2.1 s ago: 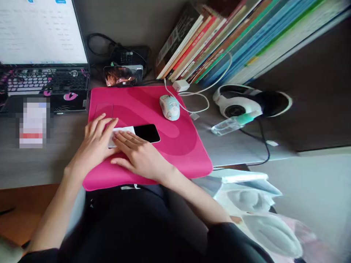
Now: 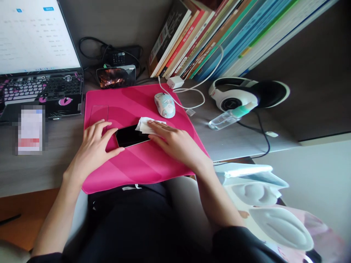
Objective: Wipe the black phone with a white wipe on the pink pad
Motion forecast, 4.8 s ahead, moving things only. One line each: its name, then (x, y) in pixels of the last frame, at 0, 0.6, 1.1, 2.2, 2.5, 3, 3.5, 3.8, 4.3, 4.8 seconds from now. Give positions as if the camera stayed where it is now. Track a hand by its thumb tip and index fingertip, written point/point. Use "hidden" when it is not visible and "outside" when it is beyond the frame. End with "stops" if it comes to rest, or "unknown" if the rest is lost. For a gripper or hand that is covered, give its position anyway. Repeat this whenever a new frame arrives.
white wipe: (149, 126) (120, 133) (121, 142) (143, 127) (135, 139) (140, 127) (139, 127) (142, 140) (142, 137) (134, 131)
right hand: (151, 135)/(146, 122) (112, 154)/(112, 135) (119, 161)/(114, 148) (138, 143)/(138, 126) (131, 156)/(129, 140) (138, 145)/(136, 126) (136, 145)/(134, 126) (138, 157)/(135, 140) (138, 156)/(134, 138) (127, 149)/(128, 130)

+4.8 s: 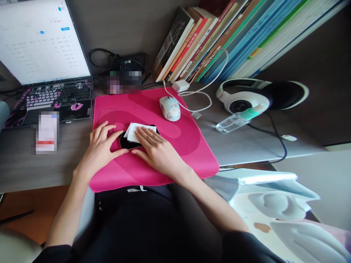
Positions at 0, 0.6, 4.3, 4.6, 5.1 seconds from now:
white wipe: (139, 133) (136, 135) hidden (146, 145) (149, 141)

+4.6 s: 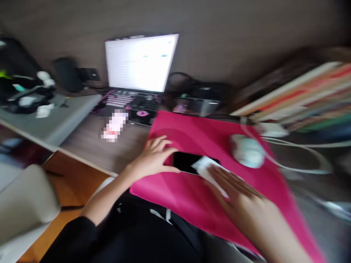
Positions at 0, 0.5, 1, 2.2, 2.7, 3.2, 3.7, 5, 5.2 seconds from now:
white wipe: (208, 171) (217, 168) (220, 170) (205, 158) (197, 164) (190, 154) (213, 168) (307, 185) (323, 193)
black phone: (193, 163) (196, 160) (198, 160) (202, 162) (203, 161) (206, 162) (206, 158) (210, 161) (210, 161)
left hand: (179, 172)/(179, 152) (176, 165)/(179, 147) (177, 164)/(178, 147) (177, 165)/(181, 147) (175, 164)/(182, 149) (174, 163)/(180, 149) (177, 162)/(184, 146) (165, 143)/(159, 128) (163, 143)/(158, 126)
right hand: (208, 187)/(201, 171) (208, 179)/(208, 165) (206, 184)/(211, 167) (190, 173)/(193, 155) (184, 179)/(186, 162) (174, 172)/(176, 153) (212, 180)/(195, 165) (256, 184)/(260, 158) (249, 175)/(252, 151)

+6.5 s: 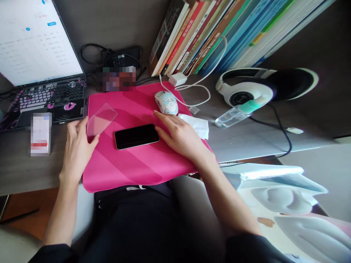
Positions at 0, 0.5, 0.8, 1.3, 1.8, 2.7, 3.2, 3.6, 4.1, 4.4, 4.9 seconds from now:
clear screen protector: (102, 120) (105, 118) (113, 122) (113, 118) (137, 130) (138, 132) (136, 134) stops
left hand: (97, 136)/(89, 117) (102, 132)/(95, 121) (105, 135)/(110, 128) (102, 133)/(106, 124) (118, 147)/(129, 136) (121, 148)/(134, 132) (124, 147)/(119, 121) (125, 148)/(124, 128) (124, 149)/(121, 130) stops
right hand: (158, 128)/(152, 113) (157, 128)/(151, 114) (158, 128)/(151, 114) (155, 128)/(150, 114) (162, 135)/(151, 114) (154, 140)/(151, 116) (153, 140)/(150, 116) (155, 140)/(150, 118) (154, 142)/(150, 121) (154, 142)/(149, 122) (154, 143)/(147, 124)

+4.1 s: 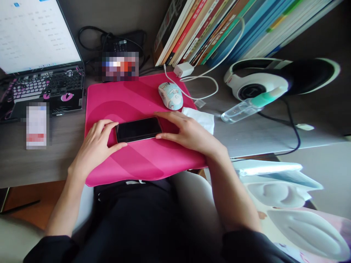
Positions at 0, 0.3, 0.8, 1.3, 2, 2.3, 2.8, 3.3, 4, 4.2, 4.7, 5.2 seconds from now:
left hand: (124, 144)/(121, 123) (123, 144)/(121, 124) (123, 144)/(120, 124) (123, 143)/(120, 124) (116, 140)/(115, 132) (122, 144)/(117, 125) (122, 143)/(118, 124) stops

